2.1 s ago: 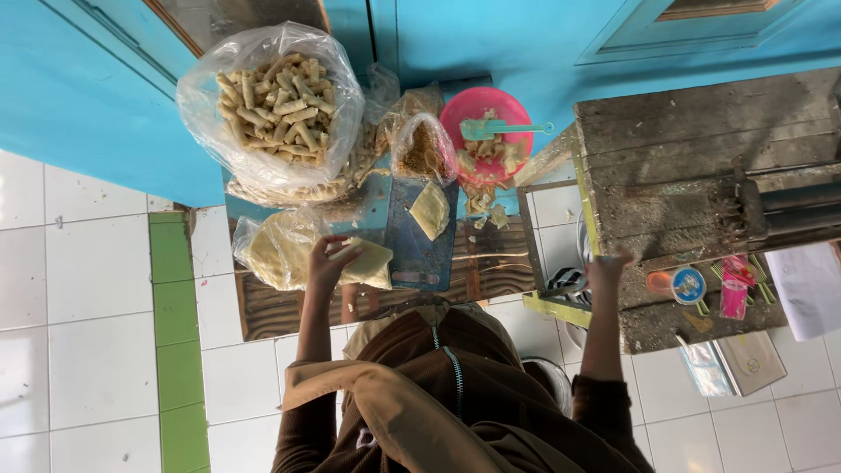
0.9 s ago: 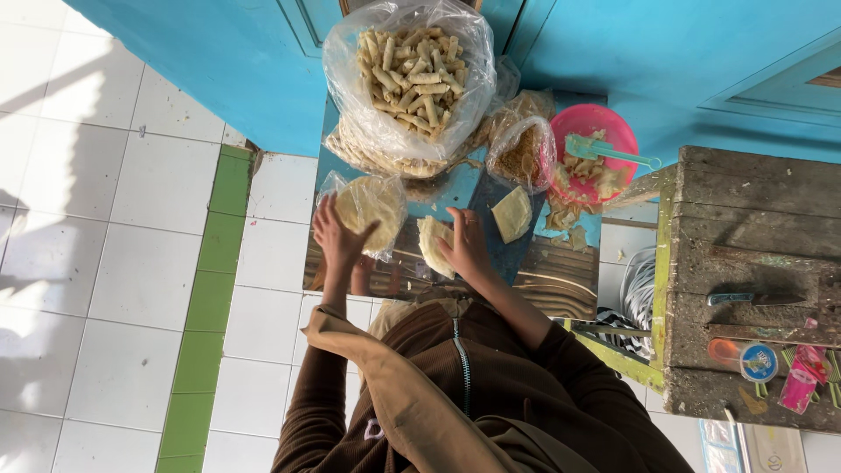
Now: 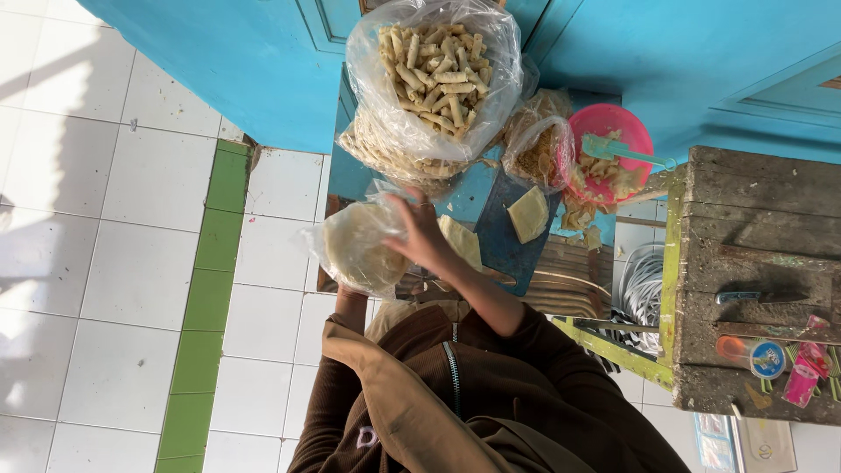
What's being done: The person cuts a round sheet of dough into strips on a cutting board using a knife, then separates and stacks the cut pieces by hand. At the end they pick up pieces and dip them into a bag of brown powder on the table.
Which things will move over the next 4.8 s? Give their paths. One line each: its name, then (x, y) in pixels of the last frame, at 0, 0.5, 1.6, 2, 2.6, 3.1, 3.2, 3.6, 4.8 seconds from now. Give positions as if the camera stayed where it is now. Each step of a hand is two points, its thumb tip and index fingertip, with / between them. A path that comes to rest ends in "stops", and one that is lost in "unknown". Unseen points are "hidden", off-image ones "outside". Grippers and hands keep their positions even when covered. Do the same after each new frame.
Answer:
clear plastic bag of round dough sheets: (363, 244) (387, 229) (377, 212) (371, 214) (381, 214) (385, 208) (385, 203) (389, 200) (367, 193)
large stack of cut dough sheets: (460, 243) (460, 243) (479, 223) (401, 230) (390, 204) (401, 199) (402, 196) (410, 206) (387, 201)
left hand: (358, 224)/(371, 216) (347, 212)/(358, 206) (429, 220)/(427, 219) (451, 245)/(450, 235) (352, 229)/(332, 240) (363, 215)/(347, 213) (364, 219)/(351, 209) (374, 227)/(371, 211) (473, 258)/(465, 240)
right hand: (384, 240)/(390, 197) (480, 179)/(486, 169) (479, 224)/(488, 206) (381, 211)/(383, 196) (424, 231)/(422, 217) (425, 217)/(417, 221) (431, 210)/(414, 228) (454, 178)/(413, 193) (525, 213)/(516, 193)

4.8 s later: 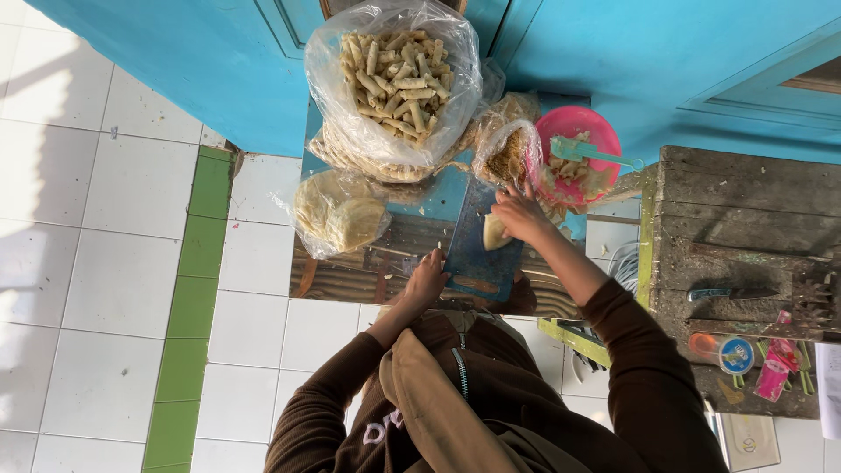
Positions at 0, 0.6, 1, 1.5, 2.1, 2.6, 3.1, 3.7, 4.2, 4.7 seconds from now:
small stack of dough wedges: (497, 229) (439, 228) (448, 221) (456, 217) (444, 201) (447, 205) (454, 214) (455, 219) (456, 227) (456, 230)
left hand: (451, 272)/(443, 254) (402, 220)/(436, 212) (429, 220)/(450, 217) (435, 217)/(452, 215) (233, 371)/(209, 334) (391, 202)/(435, 202) (407, 210)/(440, 194) (442, 231)/(449, 201) (446, 232)/(449, 207) (443, 228)/(451, 210)
right hand: (502, 230)/(494, 209) (444, 234)/(459, 203) (454, 230)/(456, 222) (460, 234)/(462, 208) (452, 208)/(451, 194) (453, 220)/(455, 206) (444, 232)/(452, 224) (457, 226)/(458, 223) (480, 226)/(476, 225) (489, 224)/(482, 224)

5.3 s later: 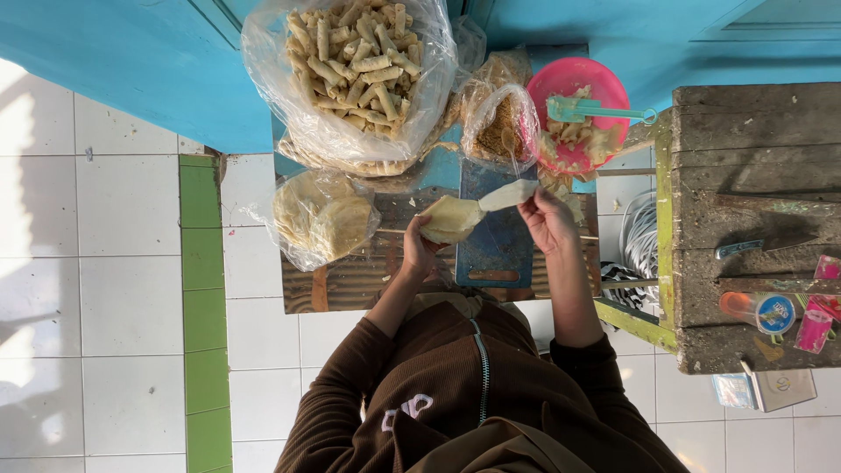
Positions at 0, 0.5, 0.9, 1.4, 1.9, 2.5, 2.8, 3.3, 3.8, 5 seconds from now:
single thin dough wedge: hidden hidden hidden (476, 200) (488, 199) (484, 194) (497, 194) stops
left hand: (424, 217)/(441, 202) (417, 213)/(431, 198) (436, 221)/(454, 203) (425, 210)/(437, 203) (416, 208)/(426, 197) (415, 205)/(428, 194) (421, 207)/(433, 209) (403, 208)/(439, 190) (418, 232)/(422, 182) (412, 219)/(431, 194)
right hand: (541, 185)/(532, 182) (483, 202)/(487, 185) (475, 205)/(473, 203) (488, 190)/(491, 185) (500, 191)/(507, 186) (476, 195)/(486, 197) (452, 219)/(455, 203) (447, 226)/(451, 217) (447, 225)/(452, 218) (498, 204)/(490, 200)

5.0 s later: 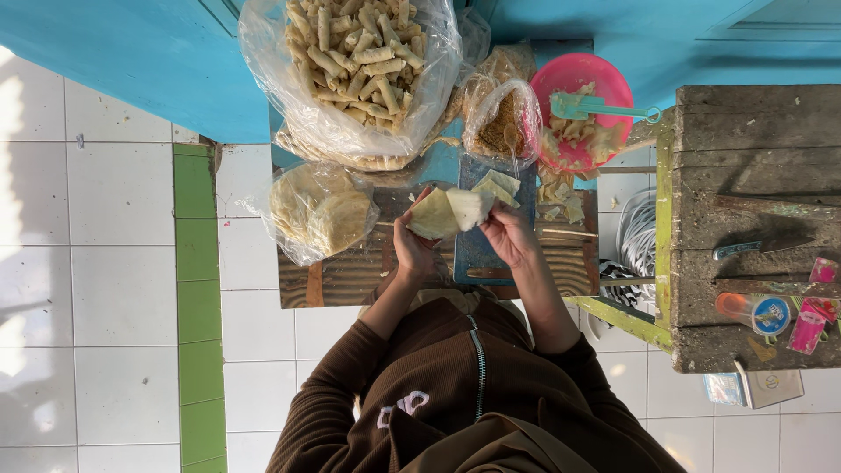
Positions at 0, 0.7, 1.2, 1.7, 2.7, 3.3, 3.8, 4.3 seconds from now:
small stack of dough wedges: (432, 214) (446, 220) (447, 221) (429, 212) (432, 216) (451, 211) (447, 209) (452, 218)
single thin dough wedge: (469, 208) (496, 198) stops
single thin dough wedge: hidden hidden (474, 220) (483, 206) (486, 204) (495, 204) stops
left hand: (407, 214)/(427, 189) (419, 215)/(445, 197) (425, 211)/(451, 197) (399, 210)/(418, 192) (403, 212)/(422, 195) (425, 218)/(434, 194) (430, 223)/(424, 191) (438, 231)/(437, 195)
right hand: (494, 201)/(486, 198) (475, 207)/(491, 184) (487, 207)/(489, 206) (493, 204)/(504, 200) (500, 195)/(510, 195) (447, 227)/(453, 218) (453, 229)/(453, 222) (455, 224)/(456, 222)

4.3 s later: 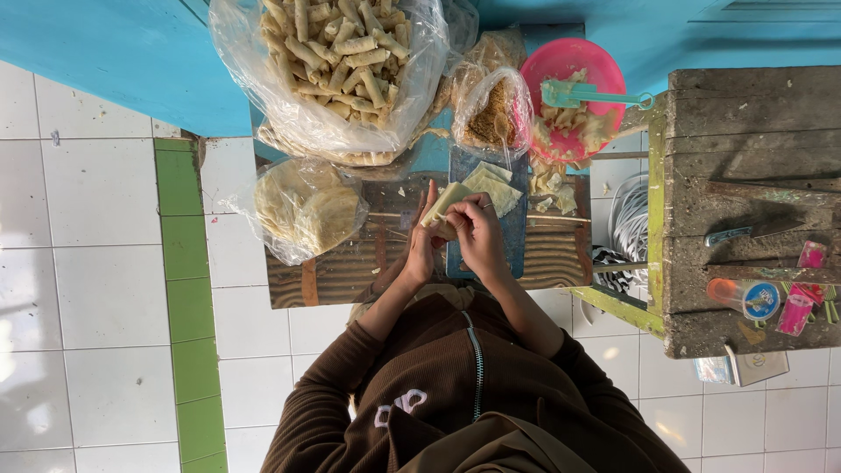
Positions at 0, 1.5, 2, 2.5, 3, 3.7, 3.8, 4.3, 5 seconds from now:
small stack of dough wedges: (445, 208) (447, 225) (440, 215) (446, 206) (444, 203) (445, 210) stops
single thin dough wedge: hidden (466, 225) (481, 204) (486, 200) stops
left hand: (432, 222)/(429, 185) (426, 219)/(455, 198) (415, 212)/(432, 194) (419, 213)/(428, 180) (437, 229)/(423, 179) (447, 242)/(423, 190) (446, 244)/(423, 189) (426, 225)/(423, 188) (439, 228)/(429, 189)
right hand: (449, 214)/(450, 212) (480, 210)/(468, 204) (493, 197)/(498, 195) (492, 195)/(501, 194) (451, 224)/(454, 216) (459, 233)/(461, 222) (457, 230)/(457, 222) (460, 243)/(457, 226) (461, 233)/(459, 223)

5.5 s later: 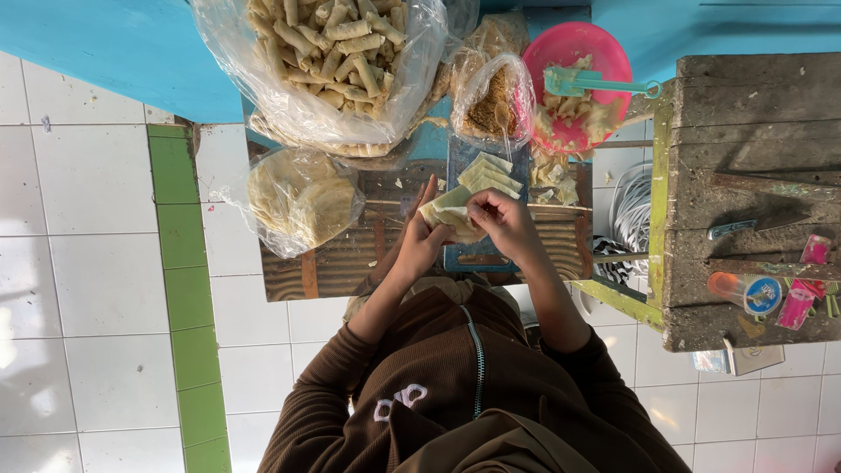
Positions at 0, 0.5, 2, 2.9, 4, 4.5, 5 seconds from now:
small stack of dough wedges: (447, 208) (445, 221) (433, 223) (448, 199) stops
single thin dough wedge: (459, 219) (461, 226) (477, 202) (487, 196) stops
left hand: (446, 228)/(433, 178) (441, 226)/(435, 191) (427, 219)/(438, 199) (428, 205)/(435, 181) (450, 235)/(433, 182) stops
right hand: (470, 209)/(466, 207) (478, 199)/(474, 202) (490, 197)/(497, 195) (449, 216)/(453, 206) (466, 226)/(466, 220) stops

